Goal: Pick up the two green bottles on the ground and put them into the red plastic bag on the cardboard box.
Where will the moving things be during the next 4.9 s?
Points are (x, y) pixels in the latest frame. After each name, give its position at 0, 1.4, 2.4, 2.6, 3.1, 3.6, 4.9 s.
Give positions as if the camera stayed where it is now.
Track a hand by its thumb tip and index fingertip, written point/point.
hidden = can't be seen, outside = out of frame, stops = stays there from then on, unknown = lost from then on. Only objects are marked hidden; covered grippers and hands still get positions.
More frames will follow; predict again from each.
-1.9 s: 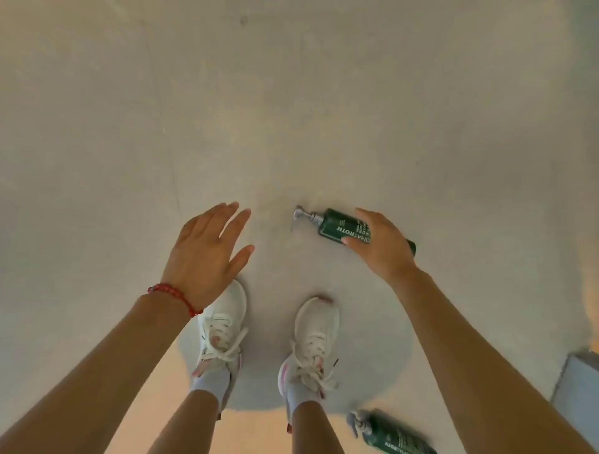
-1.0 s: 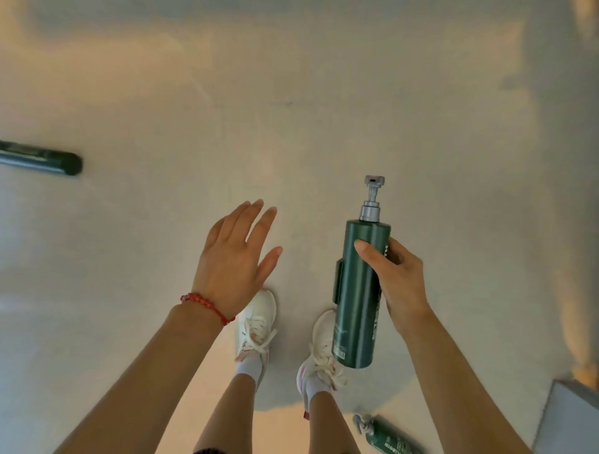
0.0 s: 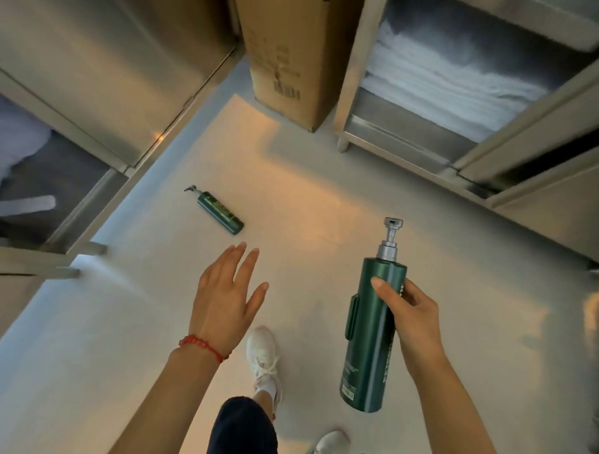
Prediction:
green pump bottle: (373, 326) (249, 176) (235, 141) (220, 84) outside outside outside
green pump bottle: (218, 212) (218, 212) (197, 178) (166, 132) outside outside outside
left hand: (270, 273)/(252, 261) (201, 188)/(188, 194) (191, 156)/(190, 160) (158, 101)/(157, 108) outside outside outside
right hand: (372, 281)/(375, 276) (238, 161)/(242, 163) (219, 117)/(224, 125) (197, 46)/(206, 66) outside outside outside

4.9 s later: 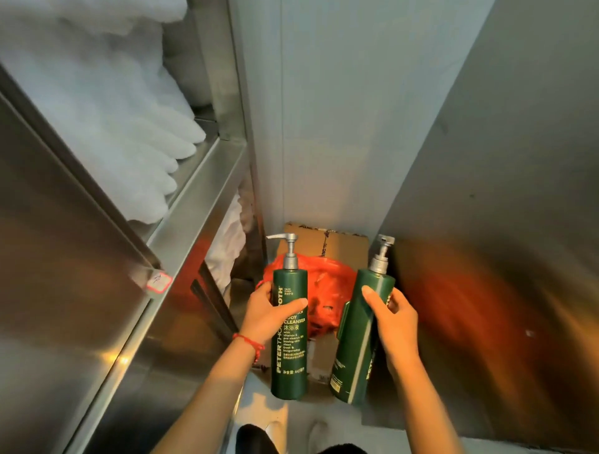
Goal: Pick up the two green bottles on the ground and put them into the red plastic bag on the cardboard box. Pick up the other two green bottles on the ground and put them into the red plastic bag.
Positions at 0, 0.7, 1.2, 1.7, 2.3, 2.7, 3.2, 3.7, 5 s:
green pump bottle: (361, 330) (348, 270) (342, 263) (339, 261) (337, 263) (335, 266) (335, 266) (335, 266) hidden
green pump bottle: (289, 328) (303, 267) (310, 265) (315, 263) (314, 265) (312, 267) (312, 267) (312, 267) hidden
left hand: (304, 304)/(293, 288) (317, 264)/(304, 243) (320, 271)/(310, 249) (322, 274)/(313, 253) (321, 274)/(312, 252) (316, 277)/(299, 252) (300, 289)/(293, 270) (305, 358)/(295, 328) outside
right hand: (362, 290)/(367, 284) (342, 262)/(360, 248) (330, 263)/(348, 250) (325, 266)/(344, 251) (325, 273)/(341, 252) (331, 276)/(349, 258) (347, 300)/(361, 284) (364, 354)/(379, 328) outside

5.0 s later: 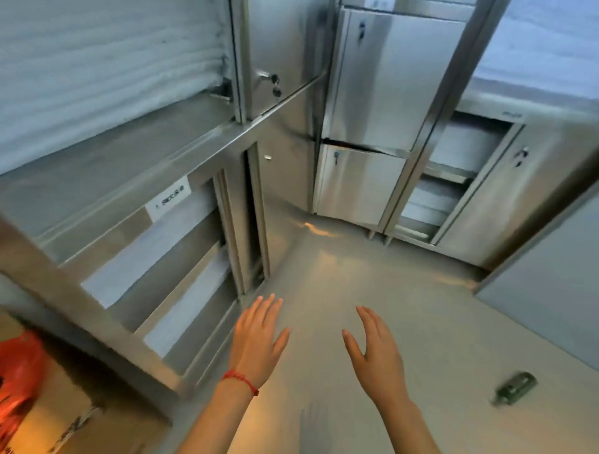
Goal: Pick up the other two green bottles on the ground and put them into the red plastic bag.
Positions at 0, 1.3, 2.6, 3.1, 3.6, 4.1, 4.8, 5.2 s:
green pump bottle: (515, 388) (515, 388) (515, 388) (515, 388) (515, 388) (523, 389) outside outside
left hand: (291, 331)/(280, 308) (546, 288)/(558, 274) outside (581, 353)/(588, 355) (531, 358)/(532, 358) (541, 361)/(543, 361) outside outside
right hand: (345, 331)/(358, 305) outside outside (580, 378)/(578, 388) (521, 396)/(504, 388) (530, 399)/(524, 401) outside outside

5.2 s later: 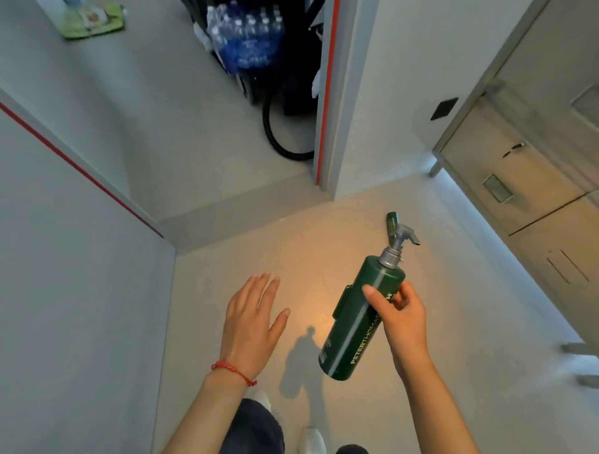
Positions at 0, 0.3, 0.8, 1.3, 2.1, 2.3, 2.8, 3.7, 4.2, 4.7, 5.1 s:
green pump bottle: (363, 313) (378, 256) (430, 173) (535, 141) (483, 187) (451, 206) (398, 247) (374, 255) (402, 248) (477, 222) (558, 216)
green pump bottle: (392, 227) (392, 227) (392, 227) (392, 227) (392, 227) (392, 227) (392, 227) (392, 234) (409, 214) (480, 174) (572, 145)
left hand: (288, 300)/(277, 284) (298, 231)/(288, 211) (350, 148)/(352, 128) (444, 117)/(455, 96) (481, 136)/(498, 135) (462, 159)/(475, 160) (418, 221)/(422, 220) (397, 243)/(399, 241) (421, 222)/(419, 226) (500, 187)/(500, 190) outside
right hand: (363, 288)/(376, 276) (380, 232)/(397, 220) (439, 152)/(458, 148) (548, 127)/(571, 124) (507, 183)/(516, 195) (471, 203)/(478, 214) (408, 244)/(416, 252) (382, 253)/(386, 259) (417, 249)/(421, 254) (510, 222)/(513, 237) outside

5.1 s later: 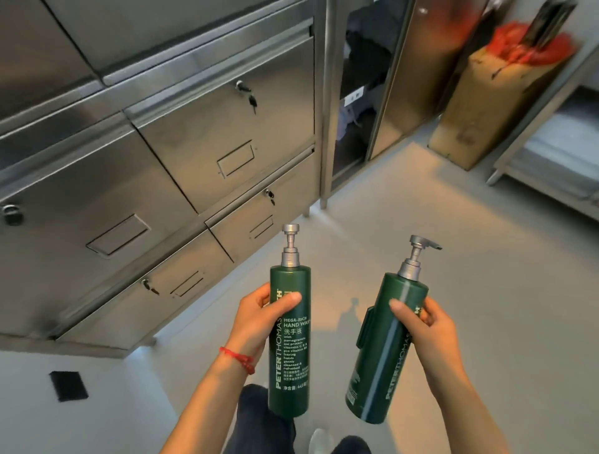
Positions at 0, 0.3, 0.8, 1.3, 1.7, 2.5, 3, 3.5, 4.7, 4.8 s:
green pump bottle: (388, 342) (390, 254) (424, 119) (555, 21) outside outside outside outside outside outside
green pump bottle: (289, 334) (312, 245) (361, 125) (490, 21) outside outside outside outside outside outside
left hand: (303, 299)/(300, 290) (322, 223)/(319, 220) (369, 129)/(368, 124) (490, 36)/(477, 44) outside outside outside outside (537, 21)/(530, 15) (536, 22)/(530, 16)
right hand: (388, 304)/(393, 292) (388, 234)/(397, 225) (424, 135)/(434, 129) (542, 43)/(553, 36) (552, 1)/outside outside outside outside (540, 24)/(559, 17) (539, 25)/(557, 19)

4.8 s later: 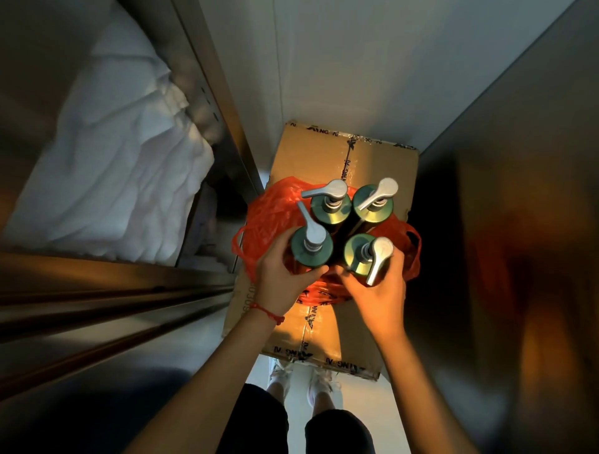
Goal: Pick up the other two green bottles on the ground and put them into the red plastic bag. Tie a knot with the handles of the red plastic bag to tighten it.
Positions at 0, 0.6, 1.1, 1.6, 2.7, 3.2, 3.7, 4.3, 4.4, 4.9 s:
red plastic bag: (321, 242) (321, 242) (321, 242) (321, 242) (345, 220) (356, 227) (361, 218) (356, 227) stops
left hand: (324, 268)/(301, 228) (326, 278)/(307, 233) (297, 261)/(283, 235) (240, 242)/(225, 235) (253, 152)/(260, 143) (250, 153)/(252, 122) (289, 119)/(298, 85) (382, 139)/(403, 116) (385, 156)/(412, 140) (407, 146)/(414, 162)
right hand: (335, 271)/(370, 245) (333, 272)/(366, 235) (362, 280)/(395, 244) (417, 250)/(430, 244) (506, 177)/(506, 173) (494, 194)/(491, 181) (492, 164)/(518, 138) (405, 150)/(406, 123) (400, 147)/(409, 117) (414, 145)/(405, 128)

